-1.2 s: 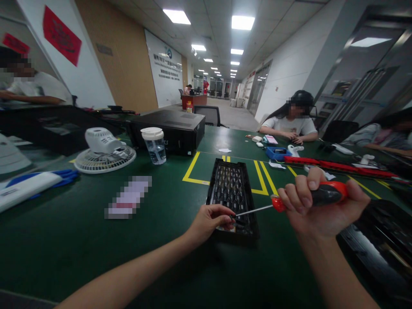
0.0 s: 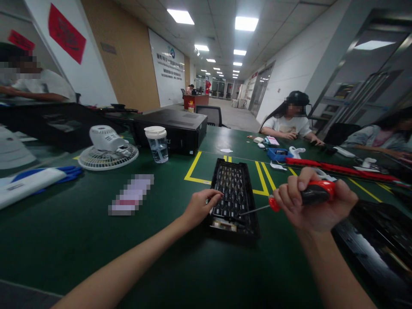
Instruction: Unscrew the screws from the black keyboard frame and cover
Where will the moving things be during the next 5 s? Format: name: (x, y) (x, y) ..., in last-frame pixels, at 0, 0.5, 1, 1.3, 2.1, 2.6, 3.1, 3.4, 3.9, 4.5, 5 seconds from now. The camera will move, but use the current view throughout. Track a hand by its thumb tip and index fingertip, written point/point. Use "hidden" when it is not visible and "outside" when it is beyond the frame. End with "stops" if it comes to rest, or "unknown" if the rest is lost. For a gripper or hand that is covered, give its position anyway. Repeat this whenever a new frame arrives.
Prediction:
red and black screwdriver: (297, 197) (264, 191) (255, 191) (253, 191) (250, 191) (247, 192) (247, 192) (248, 193) stops
left hand: (220, 197)/(223, 197) (208, 196)/(215, 189) stops
right hand: (345, 179)/(311, 191) (286, 178)/(268, 185) (271, 177)/(258, 185) (270, 177)/(257, 184) (264, 178)/(252, 185) (261, 182)/(245, 180) (259, 180)/(247, 177) (259, 182)/(249, 178) (260, 183)/(250, 179) (256, 183)/(255, 181) (253, 183)/(259, 180)

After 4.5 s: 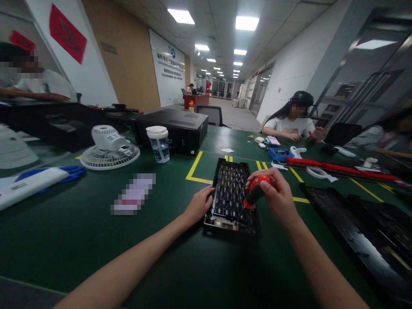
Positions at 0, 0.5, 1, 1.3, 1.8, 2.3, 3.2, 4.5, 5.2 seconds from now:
right hand: (261, 182)/(260, 180) (258, 182)/(264, 179) (258, 181)/(264, 179) (259, 181)/(259, 178) (270, 176)/(257, 180) (267, 177)/(256, 179) (265, 179)/(260, 181) (262, 183)/(271, 181) (260, 185)/(269, 181)

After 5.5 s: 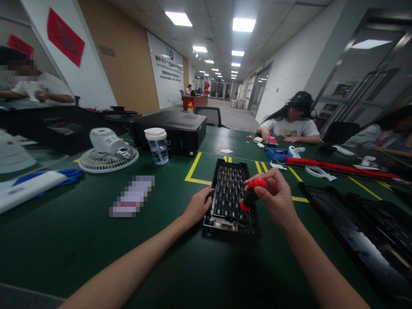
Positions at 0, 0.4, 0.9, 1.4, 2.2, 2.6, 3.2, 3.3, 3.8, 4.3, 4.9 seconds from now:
right hand: (256, 189)/(264, 183) (255, 191)/(262, 180) (256, 195)/(261, 180) (259, 193)/(255, 176) (260, 184)/(257, 181) (271, 178)/(254, 183) (268, 180)/(251, 177) (267, 180)/(252, 178) (268, 180)/(255, 178) stops

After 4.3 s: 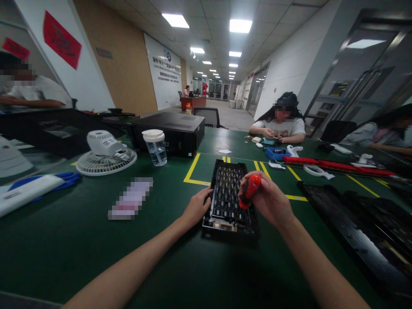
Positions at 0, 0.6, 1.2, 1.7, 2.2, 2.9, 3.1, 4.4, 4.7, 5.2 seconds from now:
right hand: (261, 181)/(251, 179) (261, 180)/(253, 178) (260, 181)/(256, 181) (259, 182)/(260, 181) (258, 183)/(264, 181) (258, 185)/(264, 182) (257, 185)/(263, 181) (254, 187)/(261, 182) (255, 186)/(258, 178) (266, 178)/(249, 175)

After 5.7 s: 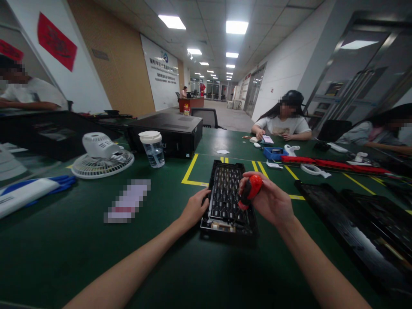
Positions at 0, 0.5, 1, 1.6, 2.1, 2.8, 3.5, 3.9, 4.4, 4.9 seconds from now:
right hand: (264, 180)/(248, 175) (264, 181)/(248, 175) (262, 185)/(250, 178) (261, 188)/(255, 179) (259, 188)/(257, 180) (257, 190)/(258, 180) (255, 193)/(257, 178) (254, 192)/(256, 177) (251, 192)/(256, 178) (250, 191)/(258, 178)

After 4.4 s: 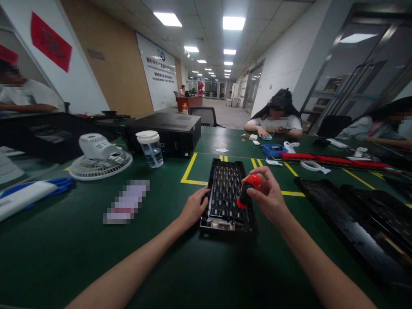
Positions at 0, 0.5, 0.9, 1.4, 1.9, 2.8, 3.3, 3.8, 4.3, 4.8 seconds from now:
right hand: (248, 190)/(253, 176) (247, 189)/(255, 176) (246, 189)/(255, 176) (245, 189)/(257, 176) (244, 189)/(258, 177) (245, 185)/(244, 176) (257, 187)/(243, 178) (260, 182)/(244, 174) (257, 183)/(243, 176) (255, 190)/(240, 179)

